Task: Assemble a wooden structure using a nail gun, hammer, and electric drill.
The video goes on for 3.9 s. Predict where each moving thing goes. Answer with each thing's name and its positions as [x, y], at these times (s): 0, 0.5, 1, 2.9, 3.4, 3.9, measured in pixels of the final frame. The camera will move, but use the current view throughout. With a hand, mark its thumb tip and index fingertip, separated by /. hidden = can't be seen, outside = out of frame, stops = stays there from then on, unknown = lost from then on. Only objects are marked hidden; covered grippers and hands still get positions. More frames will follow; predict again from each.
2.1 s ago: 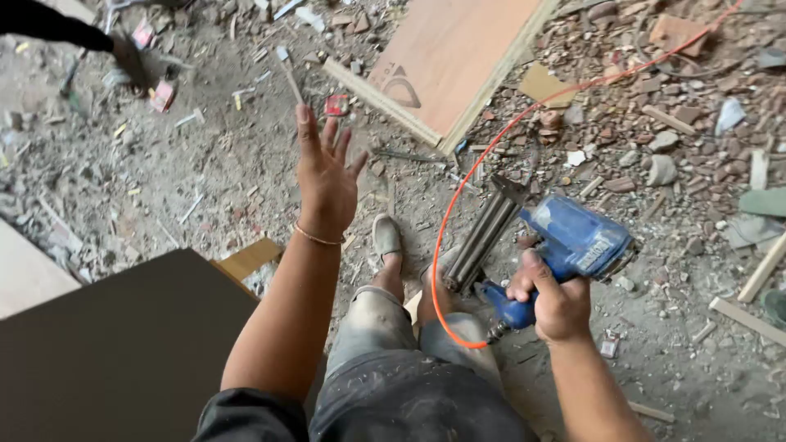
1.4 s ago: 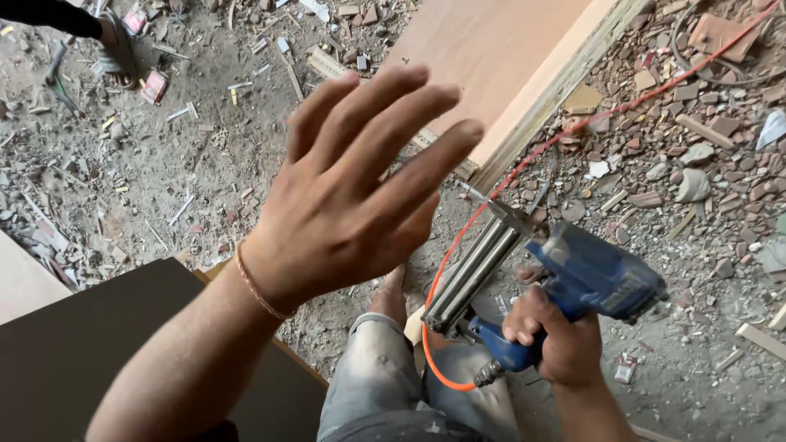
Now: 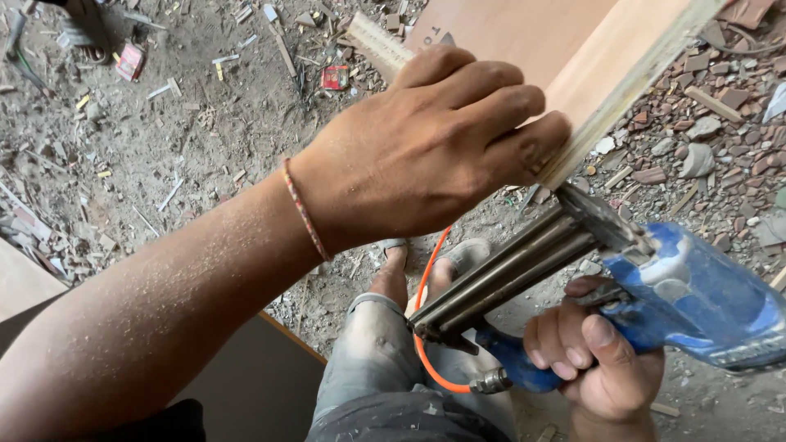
blue pneumatic nail gun: [639, 301] [656, 309] [634, 318] outside outside outside
long plywood structure: [553, 68] [541, 65] [489, 26] outside outside hidden
left hand: [521, 162]/[558, 116] [520, 180]/[554, 177] [534, 178]/[547, 174] [464, 198]/[468, 201] unknown
right hand: [599, 327]/[569, 296] [626, 351]/[593, 300] [633, 347]/[598, 292] unknown

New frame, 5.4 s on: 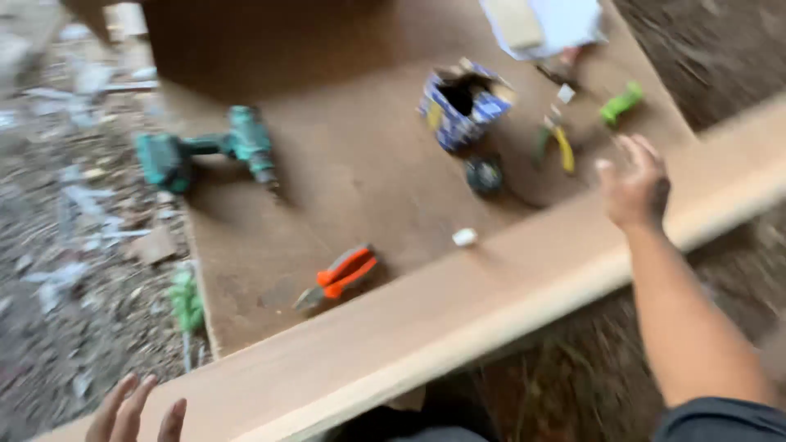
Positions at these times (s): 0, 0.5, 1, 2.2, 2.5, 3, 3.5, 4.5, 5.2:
long plywood structure: [454, 307] [454, 307] [454, 307] [454, 307] [454, 307] outside outside outside outside
red-handled claw hammer: [567, 64] hidden hidden outside outside outside outside outside outside
left hand: [183, 399]/[152, 382] outside outside outside outside outside outside outside outside

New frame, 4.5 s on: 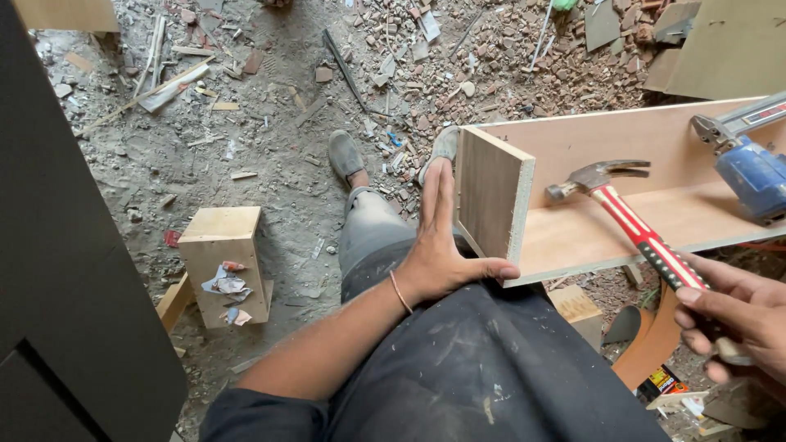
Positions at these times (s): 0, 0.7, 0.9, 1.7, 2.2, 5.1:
long plywood structure: [626, 190] [617, 181] [609, 188] [604, 196] [602, 197] [638, 206]
red-handled claw hammer: [639, 233] [599, 246] [691, 219] [688, 230] [674, 233] hidden
left hand: [507, 270]/[436, 164] [574, 164]/[541, 171] [575, 166]/[542, 173] [576, 172]/[551, 174] [568, 170]/[540, 175] [455, 273]/[507, 208]
right hand: [684, 295]/[671, 257] [644, 303]/[624, 291] [702, 287]/[683, 289] [699, 284]/[675, 282] [675, 290]/[650, 285] unknown

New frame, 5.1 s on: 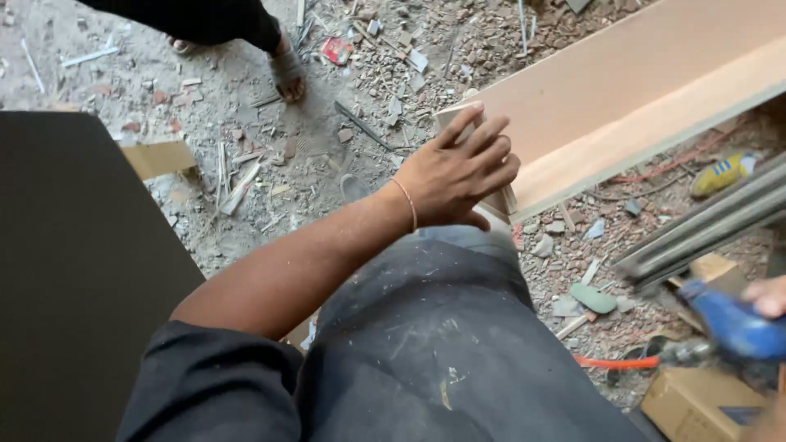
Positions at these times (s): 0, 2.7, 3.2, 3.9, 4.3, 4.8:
long plywood structure: [626, 104] hidden [509, 196] stops

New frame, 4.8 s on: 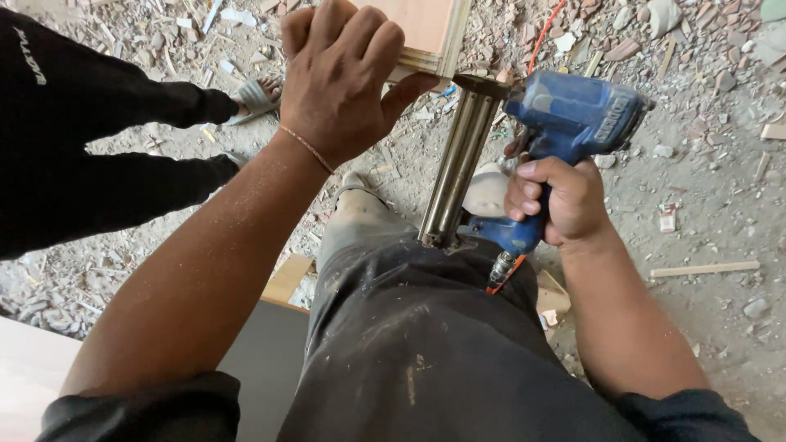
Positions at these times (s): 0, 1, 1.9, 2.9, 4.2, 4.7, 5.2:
blue pneumatic nail gun: [540, 141] [537, 144] [527, 146] [562, 136] outside outside outside
long plywood structure: [418, 34] [412, 22] [409, 20] [407, 12] outside outside outside
left hand: [424, 86]/[384, 56] [425, 80]/[390, 61] [421, 80]/[387, 63] [436, 90]/[392, 56] [515, 20]/[480, 18] unknown
right hand: [530, 166]/[516, 161] [527, 170]/[512, 162] [517, 167]/[527, 183] [561, 150]/[554, 166] outside unknown

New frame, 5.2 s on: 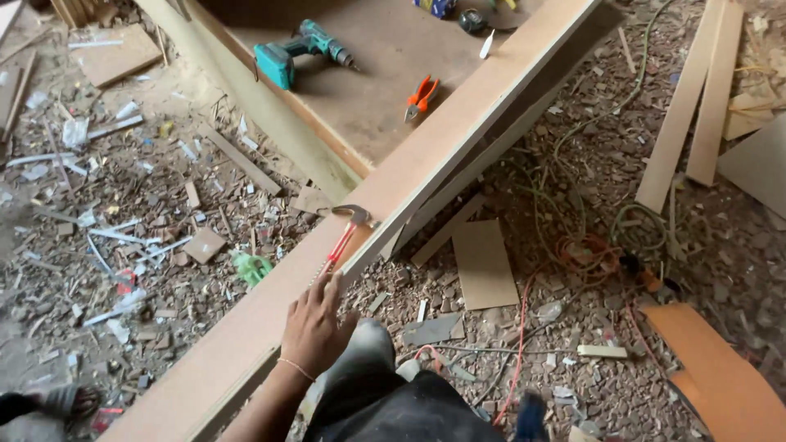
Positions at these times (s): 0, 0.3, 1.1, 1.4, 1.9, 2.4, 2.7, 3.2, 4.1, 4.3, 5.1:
blue pneumatic nail gun: [531, 417] [574, 177] [613, 178] [614, 249] hidden hidden hidden hidden hidden hidden hidden
long plywood structure: [393, 203] [393, 203] [393, 203] [393, 203] [520, 58] [518, 70] [481, 110] stops
red-handled claw hammer: [344, 239] [344, 239] [344, 239] [344, 239] [344, 239] [344, 239] [344, 239] [348, 272] [379, 19] stops
small white glue bottle: [486, 45] [486, 45] [486, 45] [486, 45] [486, 45] [486, 45] [486, 45] [491, 54] [430, 22] stops
orange-handled pliers: [421, 97] [421, 97] [421, 97] [421, 97] [421, 97] [421, 97] [421, 97] [421, 97] [421, 97] [419, 104] [402, 59]
left hand: [354, 314]/[334, 274] [387, 247]/[371, 241] [467, 113]/[446, 104] [536, 72]/[517, 60] [539, 65]/[529, 66] [541, 61]/[520, 70] [381, 148]/[354, 158] [366, 235]/[344, 259] [410, 47]/[407, 43] [445, 63]/[421, 49] [371, 44]/[354, 30]
right hand: [551, 408]/[562, 410] [578, 217]/[593, 201] [607, 192]/[611, 199] [632, 253]/[633, 259] [639, 249]/[637, 258] [615, 85]/[617, 77] outside [498, 58]/[484, 53] outside outside outside/[441, 3]

